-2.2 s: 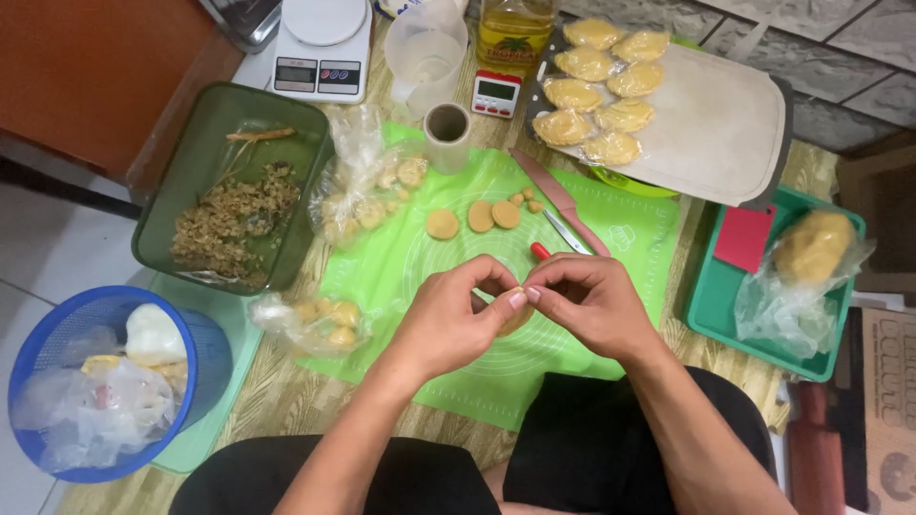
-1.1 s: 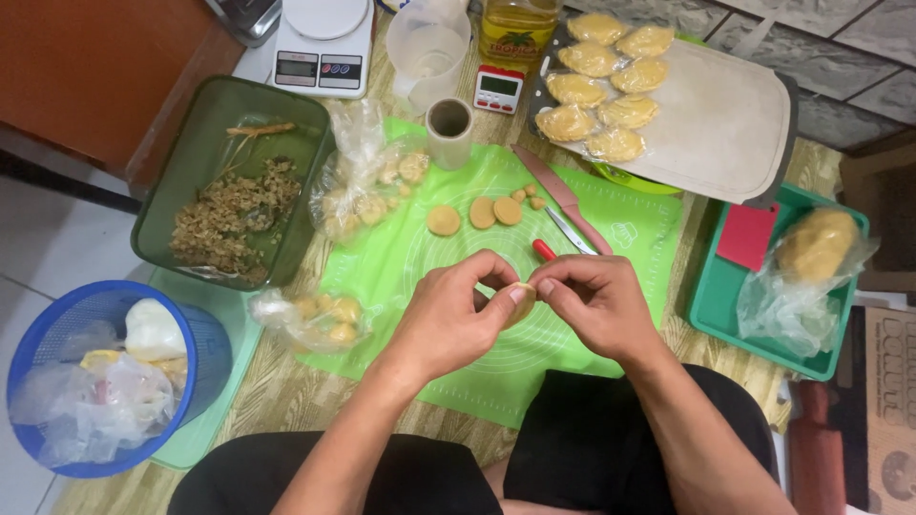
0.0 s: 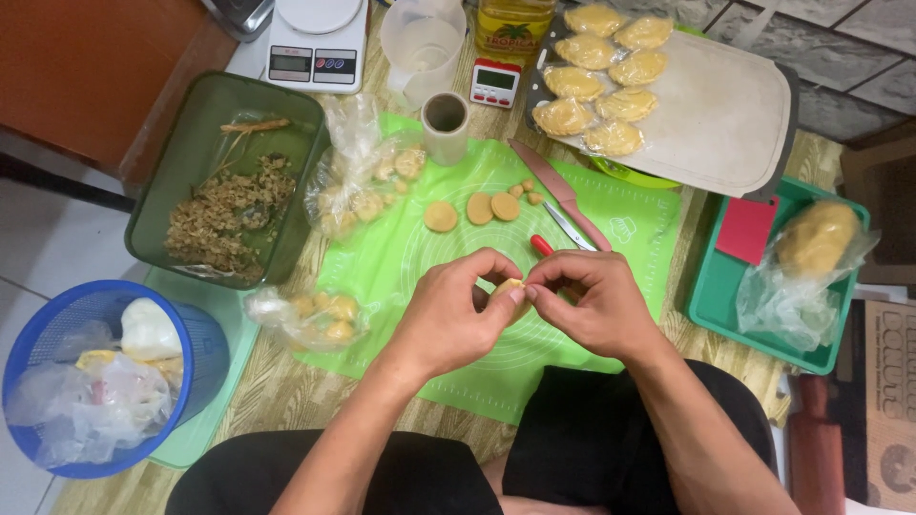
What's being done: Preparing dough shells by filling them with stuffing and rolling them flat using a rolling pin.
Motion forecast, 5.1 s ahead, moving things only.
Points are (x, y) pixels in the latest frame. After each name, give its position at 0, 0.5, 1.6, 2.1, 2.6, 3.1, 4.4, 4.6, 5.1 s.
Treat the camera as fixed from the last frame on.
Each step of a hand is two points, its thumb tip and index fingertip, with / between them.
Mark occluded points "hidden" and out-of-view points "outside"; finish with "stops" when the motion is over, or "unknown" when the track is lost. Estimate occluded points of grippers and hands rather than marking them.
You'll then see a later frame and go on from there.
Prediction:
crimped half-moon filled pastry: (510, 299) (507, 295) (503, 293) (500, 291) (502, 289) (498, 289) (496, 291) (494, 289) (493, 284)

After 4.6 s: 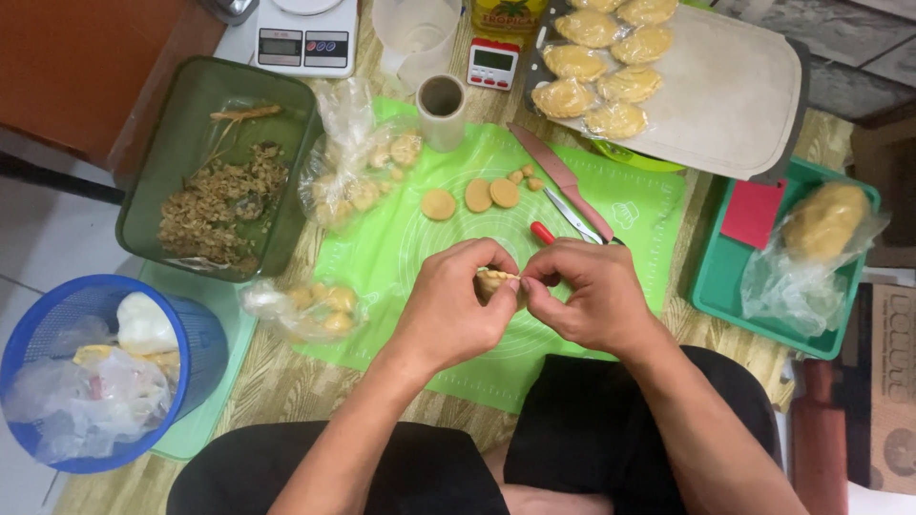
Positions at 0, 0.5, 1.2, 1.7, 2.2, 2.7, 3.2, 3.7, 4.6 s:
left hand: (507, 286)/(512, 280) (506, 280)/(508, 271) (512, 286)/(516, 276) (509, 279)/(509, 272) (513, 284)/(517, 267) (515, 283)/(516, 271) (511, 274)/(510, 265) (519, 284)/(524, 255) (516, 298)/(516, 287)
right hand: (525, 282)/(527, 288) (529, 279)/(524, 277) (532, 285)/(528, 286) (541, 276)/(524, 282) (537, 281)/(527, 278) (530, 284)/(531, 286) (535, 276)/(527, 276) (542, 271)/(533, 273) (531, 292)/(537, 295)

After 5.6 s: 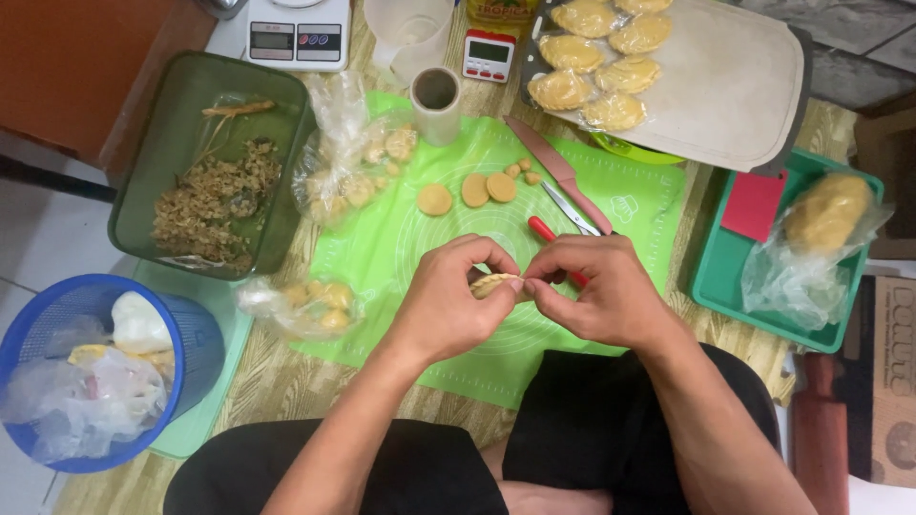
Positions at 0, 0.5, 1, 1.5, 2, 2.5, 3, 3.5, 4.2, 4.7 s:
crimped half-moon filled pastry: (494, 286) (492, 280) (495, 281) (491, 280) (490, 278) (490, 280) (488, 274) (489, 273) (485, 270) (492, 265)
left hand: (508, 285)/(514, 274) (507, 278)/(509, 271) (512, 284)/(516, 267) (508, 285)/(510, 273) (506, 279)/(507, 268) (508, 286)/(513, 274) (507, 278)/(508, 267) (513, 283)/(514, 269) (508, 273)/(511, 264) (518, 267)/(518, 250)
right hand: (532, 286)/(530, 286) (541, 275)/(526, 281) (536, 279)/(527, 279) (530, 278)/(528, 285) (533, 277)/(524, 275) (534, 282)/(527, 283) (538, 270)/(521, 276) (533, 274)/(523, 273) (537, 272)/(524, 274) (534, 271)/(526, 266)

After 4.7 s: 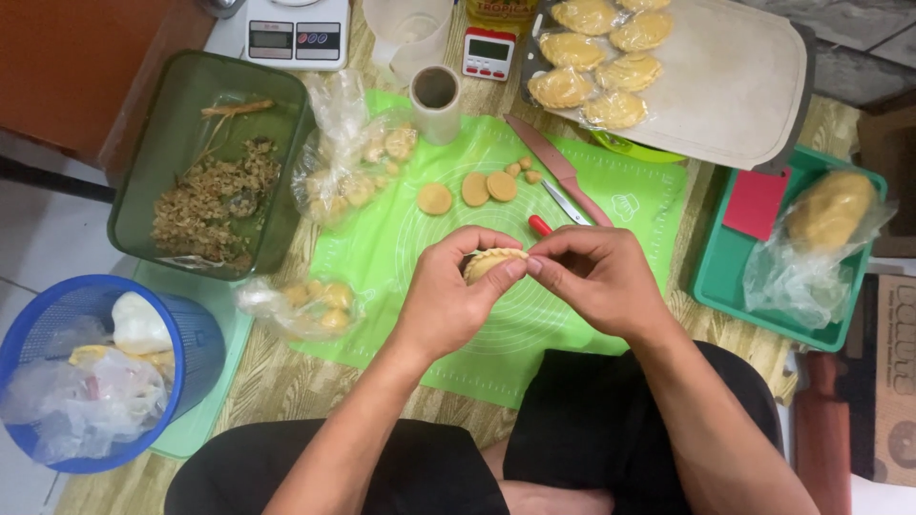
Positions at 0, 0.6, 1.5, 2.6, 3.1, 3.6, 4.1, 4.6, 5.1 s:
crimped half-moon filled pastry: (492, 265) (491, 260) (495, 263) (516, 258) (539, 240) (531, 244) (528, 245) (539, 243) (536, 244)
left hand: (518, 267)/(519, 249) (522, 261)/(514, 243) (524, 264)/(518, 248) (474, 232)/(510, 205) (502, 252)/(501, 235) (519, 264)/(506, 230) (525, 259)/(503, 229) (501, 250)/(506, 238) (495, 250)/(500, 233)
right hand: (534, 271)/(526, 266) (533, 265)/(528, 267) (536, 274)/(531, 264) (514, 274)/(520, 246) (534, 257)/(538, 220) (530, 261)/(535, 223) (521, 256)/(527, 225) (539, 241)/(541, 222) (533, 247)/(538, 224)

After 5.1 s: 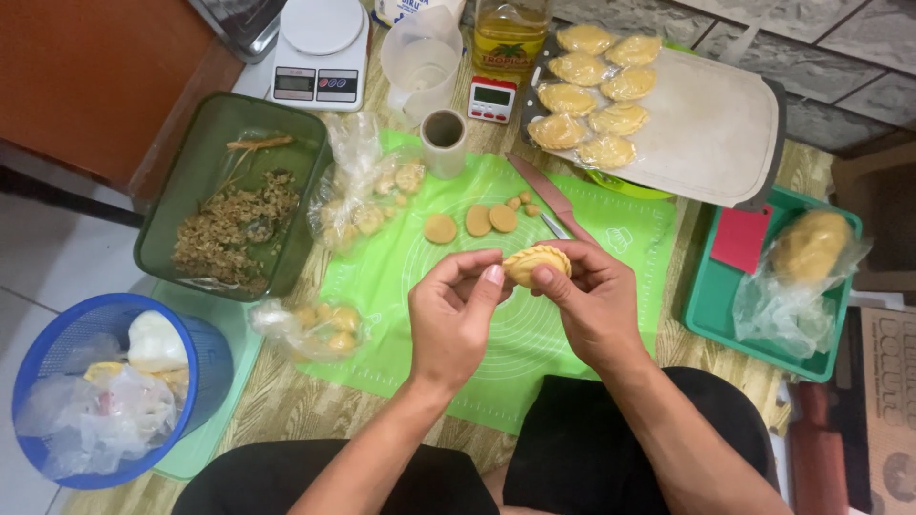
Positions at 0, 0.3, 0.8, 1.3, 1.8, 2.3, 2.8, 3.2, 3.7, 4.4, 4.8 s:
crimped half-moon filled pastry: (535, 266) (532, 271) (530, 276) (529, 279) (530, 282) (526, 287) (520, 295) (518, 295) (517, 299) (515, 300) (503, 294)
left hand: (500, 270)/(504, 256) (503, 265)/(507, 259) (507, 268)/(510, 257) (507, 270)/(509, 254) (507, 271)/(511, 256) (507, 270)/(515, 263) (490, 266)/(507, 260) (500, 281)/(515, 280) (500, 286)/(513, 281) (499, 286)/(513, 288) (497, 269)/(504, 262)
right hand: (533, 269)/(537, 249) (523, 276)/(531, 253) (517, 285)/(525, 255) (515, 289)/(521, 257) (514, 292)/(525, 263) (513, 301)/(522, 269) (517, 304)/(526, 264) (511, 308)/(520, 263) (503, 314)/(514, 264) (505, 320)/(517, 255) (505, 317)/(516, 244)

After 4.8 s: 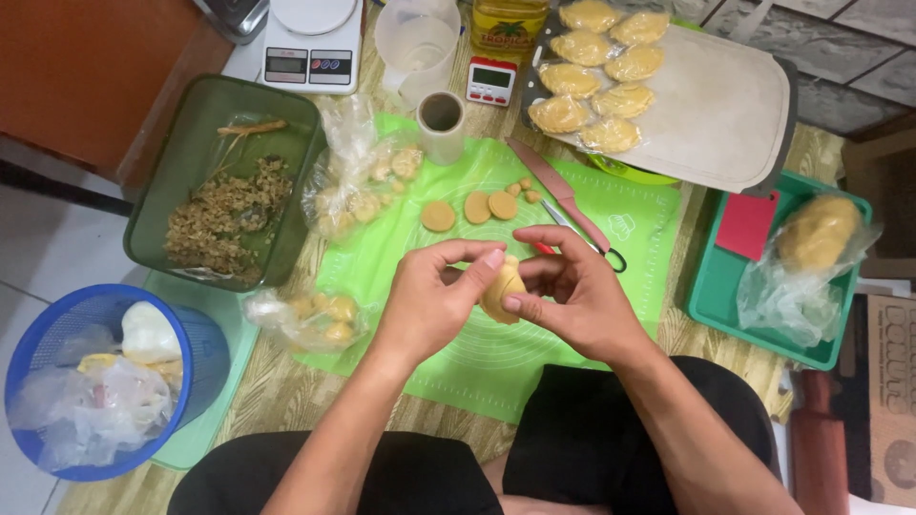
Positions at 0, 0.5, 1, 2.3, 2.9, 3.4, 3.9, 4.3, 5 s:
crimped half-moon filled pastry: (502, 288) (498, 281) (501, 272) (497, 270) (543, 205) (509, 184) (493, 175) stops
small round dough disc: (502, 206) (502, 206) (502, 206) (502, 206) (502, 206) (502, 206) (502, 206) (506, 223) (459, 360)
left hand: (496, 261)/(503, 254) (502, 275)/(504, 257) (503, 280)/(499, 245) (495, 274)/(487, 254) (443, 244)/(438, 224) (458, 265)/(448, 248) (469, 289)/(455, 270) (467, 294)/(450, 273) (479, 312)/(478, 279)
right hand: (504, 310)/(515, 235) (516, 291)/(526, 232) (523, 291)/(524, 259) (494, 290)/(494, 267) (536, 216)/(551, 205) (514, 194)/(518, 182) (522, 180)/(519, 165) (515, 224)/(519, 203) (487, 353)/(482, 293)

